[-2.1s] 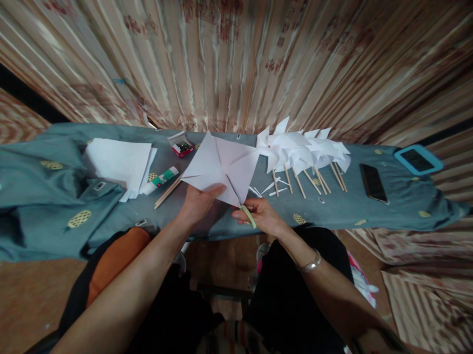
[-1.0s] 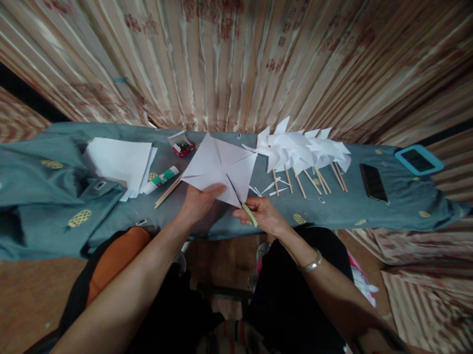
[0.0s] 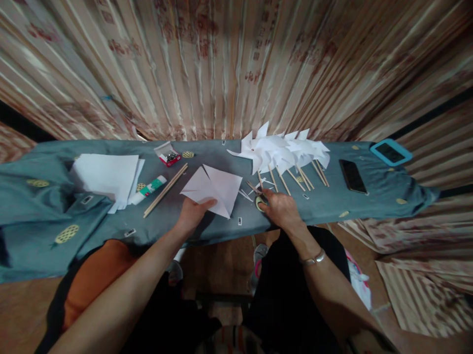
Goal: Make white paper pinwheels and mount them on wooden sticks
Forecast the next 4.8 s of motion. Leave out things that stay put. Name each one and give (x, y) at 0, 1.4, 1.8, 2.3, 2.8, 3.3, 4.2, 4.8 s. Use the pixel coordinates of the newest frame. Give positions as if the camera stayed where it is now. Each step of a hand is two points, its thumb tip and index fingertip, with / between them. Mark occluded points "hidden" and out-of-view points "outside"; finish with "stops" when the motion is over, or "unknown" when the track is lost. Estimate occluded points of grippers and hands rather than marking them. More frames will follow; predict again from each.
green and white glue stick: (152, 187) (152, 187) (150, 187) (184, 189) (232, 182) (235, 180) (224, 182) (219, 184)
white glue cap: (136, 199) (136, 199) (151, 201) (170, 204) (200, 206) (158, 186) (144, 191) (144, 191)
left hand: (217, 199)/(211, 190) (213, 213)/(217, 201) (149, 196)/(143, 182) (178, 202)/(180, 194) (206, 209)/(207, 201) (161, 190)/(161, 178) (220, 218)/(222, 205) (220, 219)/(223, 204)
right hand: (261, 204)/(265, 193) (224, 203)/(215, 196) (221, 200)/(216, 189) (212, 203)/(210, 191) (238, 177)/(234, 181) (239, 175)/(235, 181) (219, 190)/(224, 186) (216, 192)/(221, 189)

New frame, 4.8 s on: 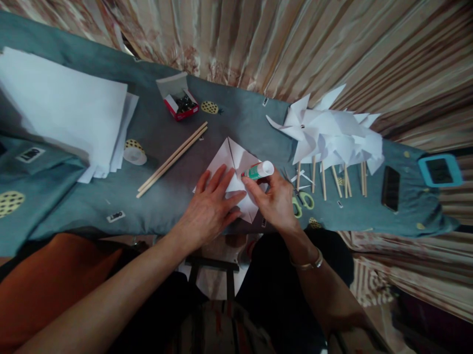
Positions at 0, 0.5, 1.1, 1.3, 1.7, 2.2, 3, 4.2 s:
green and white glue stick: (256, 172) (252, 173) (248, 178) (248, 178) (251, 179) (254, 180) (253, 174) (283, 163)
right hand: (245, 179)/(250, 174) (242, 180)/(246, 176) (239, 185)/(240, 174) (239, 186)/(240, 175) (242, 187)/(242, 178) (245, 187)/(246, 178) (244, 181)/(246, 176) (277, 164)/(269, 164)

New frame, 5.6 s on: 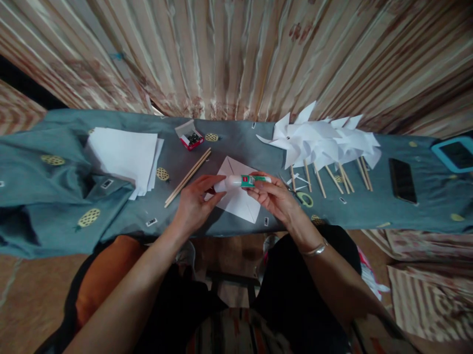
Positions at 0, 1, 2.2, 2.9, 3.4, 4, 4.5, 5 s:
green and white glue stick: (248, 182) (244, 188) (183, 173) stops
white glue cap: (220, 186) (222, 190) hidden (165, 185) stops
left hand: (224, 192)/(225, 179) (224, 196)/(228, 182) (212, 204)/(209, 183) (239, 211)/(242, 209) (240, 209)/(242, 200) (238, 209)/(241, 205) stops
right hand: (254, 184)/(253, 176) (244, 191)/(244, 184) (260, 205)/(248, 199) (260, 209)/(250, 198) (248, 200)/(246, 201) (248, 197)/(246, 198) (250, 197)/(239, 193) (246, 198)/(238, 192)

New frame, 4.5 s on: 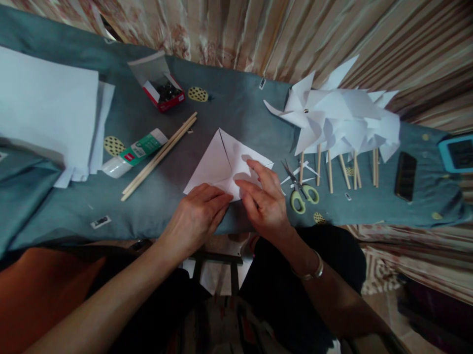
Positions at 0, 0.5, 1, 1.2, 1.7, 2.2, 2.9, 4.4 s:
left hand: (229, 205)/(234, 200) (228, 204)/(234, 200) (228, 205)/(232, 202) (228, 203)/(231, 201) (206, 187)/(216, 182) (235, 217)/(234, 218) (230, 224)/(229, 224) (231, 223)/(239, 215)
right hand: (247, 191)/(233, 184) (241, 192)/(231, 182) (237, 195)/(225, 182) (260, 178)/(251, 153) (264, 184)/(262, 169) (271, 186)/(270, 170) (255, 209)/(254, 208) (242, 194)/(238, 197)

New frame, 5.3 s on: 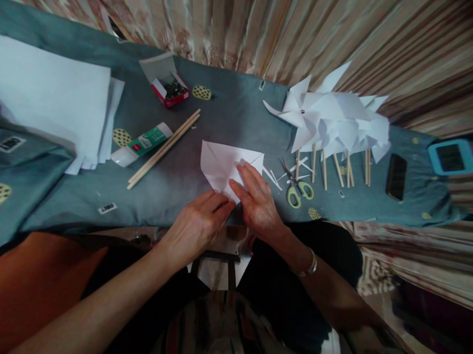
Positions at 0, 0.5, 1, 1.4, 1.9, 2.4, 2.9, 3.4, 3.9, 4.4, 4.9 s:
white slit paper square (pinwheel): (228, 170) (229, 172) (233, 171) (233, 178) (238, 183) (238, 186) (237, 187) (237, 185) (236, 186) (229, 184) (229, 185)
left hand: (231, 214)/(237, 208) (231, 213)/(234, 209) (224, 208)/(232, 201) (195, 178)/(210, 168) (236, 218)/(236, 214) (235, 221)/(234, 221) (233, 222)/(232, 221) (232, 217)/(234, 216) (235, 224)/(246, 211) (233, 223)/(238, 219) (233, 223)/(237, 220)
right hand: (242, 195)/(225, 182) (246, 196)/(227, 184) (254, 162)/(250, 146) (260, 183)/(260, 172) (270, 195)/(265, 189) (258, 216)/(253, 206) (251, 207)/(252, 204) (251, 205)/(254, 203) (247, 198)/(247, 200) (239, 194)/(237, 197) (239, 193)/(238, 194)

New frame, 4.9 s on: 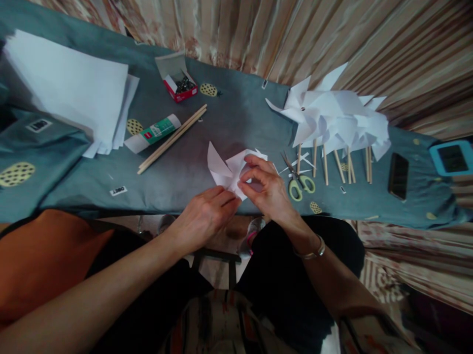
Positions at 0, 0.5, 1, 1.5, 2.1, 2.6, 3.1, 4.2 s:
white slit paper square (pinwheel): (231, 174) (232, 174) (234, 172) (234, 170) (239, 174) (242, 172) (247, 173) (248, 175)
left hand: (235, 210)/(239, 209) (234, 211)/(239, 208) (235, 211)/(239, 209) (233, 213)/(237, 207) (220, 194)/(226, 193) (242, 200)/(241, 192) (245, 206)/(242, 208) unknown
right hand: (241, 183)/(240, 184) (244, 185)/(237, 184) (245, 192)/(230, 183) (238, 192)/(228, 175) (264, 165)/(256, 148) (270, 172)/(267, 161) (285, 183)/(275, 176) (264, 202)/(260, 194)

